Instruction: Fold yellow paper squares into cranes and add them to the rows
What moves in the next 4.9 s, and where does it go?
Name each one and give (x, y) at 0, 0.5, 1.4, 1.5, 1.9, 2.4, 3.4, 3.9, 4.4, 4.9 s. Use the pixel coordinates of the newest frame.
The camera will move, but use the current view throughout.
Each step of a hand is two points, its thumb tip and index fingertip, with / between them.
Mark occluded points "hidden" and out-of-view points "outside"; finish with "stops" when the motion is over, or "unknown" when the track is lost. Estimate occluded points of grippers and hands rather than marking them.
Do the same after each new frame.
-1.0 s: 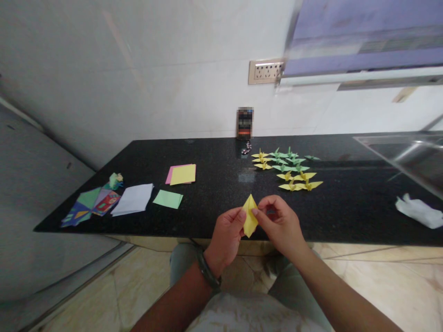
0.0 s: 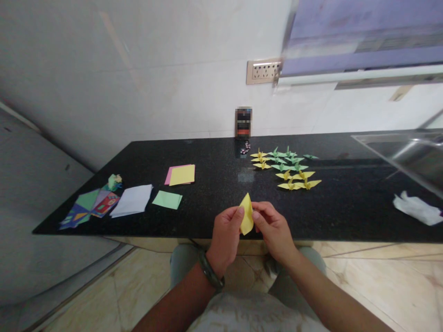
partly folded yellow paper crane: (246, 215) (250, 215) (250, 220) (251, 221) (252, 223) (250, 207) (240, 212) stops
left hand: (244, 207)/(253, 215) (249, 209)/(256, 216) (251, 208)/(257, 224) (252, 208)/(258, 224) (248, 207)/(260, 220) (248, 212)/(241, 204) (245, 206)/(250, 212) (246, 212)/(250, 222) stops
right hand: (253, 213)/(250, 206) (252, 208)/(250, 209) (251, 206)/(253, 208) (250, 205)/(251, 206) (252, 202)/(259, 212) (263, 201)/(262, 207) (251, 211)/(253, 212) (250, 208)/(250, 209) (253, 203)/(251, 211) (248, 206)/(246, 206)

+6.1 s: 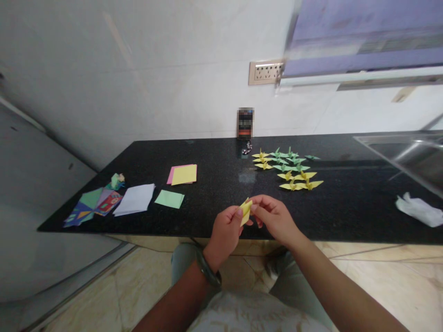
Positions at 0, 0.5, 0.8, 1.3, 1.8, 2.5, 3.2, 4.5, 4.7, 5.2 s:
partly folded yellow paper crane: (245, 212) (247, 215) (245, 214) (246, 216) (245, 217) (246, 215) (251, 212) (249, 199) (251, 201) (249, 195)
left hand: (244, 207)/(250, 222) (248, 208)/(253, 222) (253, 213)/(254, 227) (253, 214)/(255, 227) (250, 215)/(252, 225) (254, 216)/(255, 220) (258, 217)/(257, 226) (244, 203)/(245, 212) (247, 204)/(247, 213) (247, 196)/(245, 204)
right hand: (250, 206)/(247, 205) (249, 207)/(248, 208) (249, 208)/(250, 209) (250, 210)/(250, 210) (258, 194)/(256, 203) (249, 205)/(255, 213) (253, 199)/(260, 210) (249, 203)/(257, 213) (248, 204)/(251, 206) (257, 175)/(258, 197)

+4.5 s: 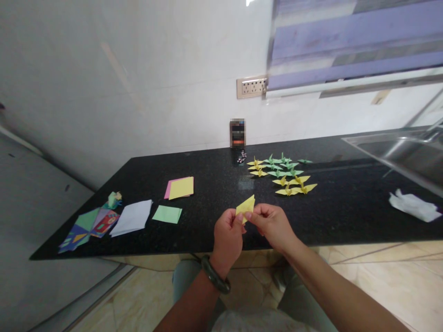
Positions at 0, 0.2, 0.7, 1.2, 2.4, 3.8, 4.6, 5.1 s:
partly folded yellow paper crane: (245, 208) (247, 210) (245, 204) (243, 179) (239, 180) (239, 176) (241, 178) (241, 179)
left hand: (241, 214)/(243, 222) (244, 215)/(245, 224) (244, 206)/(243, 214) (240, 176)/(240, 184) (239, 174)/(240, 181) (241, 176)/(242, 180) (242, 179)/(243, 184) (241, 181)/(243, 187)
right hand: (245, 213)/(255, 222) (244, 214)/(248, 216) (251, 185)/(254, 206) (239, 175)/(244, 180) (241, 178)/(243, 183) (244, 176)/(244, 182) (244, 180)/(246, 185) (244, 181)/(245, 186)

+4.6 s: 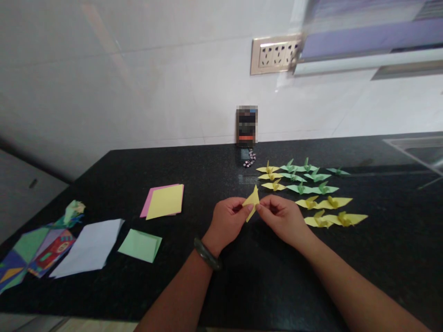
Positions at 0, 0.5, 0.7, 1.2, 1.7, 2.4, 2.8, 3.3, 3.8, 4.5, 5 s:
partly folded yellow paper crane: (252, 202) (250, 202) (248, 202) (246, 200) (244, 198) (243, 199) (251, 205) (247, 201) (251, 209) stops
left hand: (253, 205)/(255, 210) (251, 206)/(253, 214) (251, 203)/(253, 209) (251, 201)/(253, 205) (250, 199)/(251, 206) (248, 199)/(250, 200) (254, 206)/(254, 210) (252, 202)/(251, 203) (249, 201)/(249, 201) (247, 196)/(252, 204) (251, 202)/(252, 205)
right hand: (257, 206)/(259, 213) (256, 207)/(256, 212) (259, 206)/(255, 206) (257, 208)/(249, 206) (254, 211)/(246, 202) (258, 201)/(252, 199) (255, 203)/(256, 208) (252, 207)/(259, 205) (259, 209)/(256, 208) (260, 207)/(252, 205) (258, 210)/(249, 208)

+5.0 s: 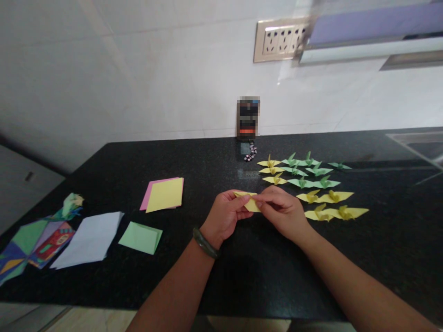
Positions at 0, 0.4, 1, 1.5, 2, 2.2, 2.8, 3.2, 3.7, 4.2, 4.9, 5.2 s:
partly folded yellow paper crane: (251, 202) (251, 202) (251, 204) (250, 204) (250, 201) (249, 205) (254, 195) (251, 190) (260, 197) (251, 194) stops
left hand: (252, 195)/(253, 198) (251, 196)/(252, 195) (253, 195)/(248, 196) (249, 193)/(245, 190) (252, 193)/(251, 198) (250, 190)/(249, 200) (252, 194)/(254, 194) (252, 194)/(250, 190) (251, 191)/(255, 200) (253, 195)/(250, 190) stops
right hand: (260, 203)/(250, 201) (261, 204)/(249, 201) (253, 200)/(260, 205) (255, 201)/(255, 209) (256, 199)/(255, 207) (253, 204)/(254, 210) (264, 193)/(263, 190) (258, 197)/(263, 180) (262, 194)/(263, 192) (258, 204)/(255, 197) (257, 205)/(253, 204) (256, 204)/(253, 203)

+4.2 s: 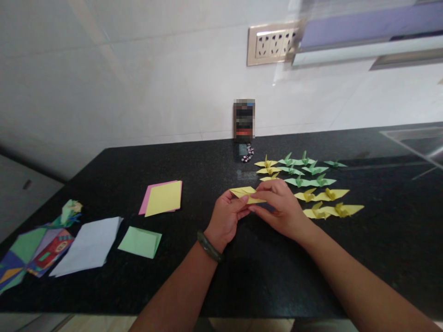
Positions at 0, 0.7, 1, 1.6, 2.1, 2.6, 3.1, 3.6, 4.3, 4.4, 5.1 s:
left hand: (249, 196)/(247, 190) (247, 192)/(248, 193) (247, 192)/(248, 193) (249, 194)/(251, 195) (249, 194)/(251, 196) (256, 199)/(253, 194) (255, 198)/(251, 192) (251, 196)/(249, 198) (243, 187)/(248, 194) (243, 189)/(246, 192) (247, 192)/(249, 189)
right hand: (255, 204)/(251, 198) (254, 205)/(250, 204) (253, 205)/(250, 204) (257, 200)/(253, 201) (257, 198)/(256, 195) (258, 199)/(256, 185) (254, 200)/(256, 184) (254, 200)/(256, 187) (261, 202)/(252, 201) (258, 205)/(250, 200) (254, 204)/(249, 203)

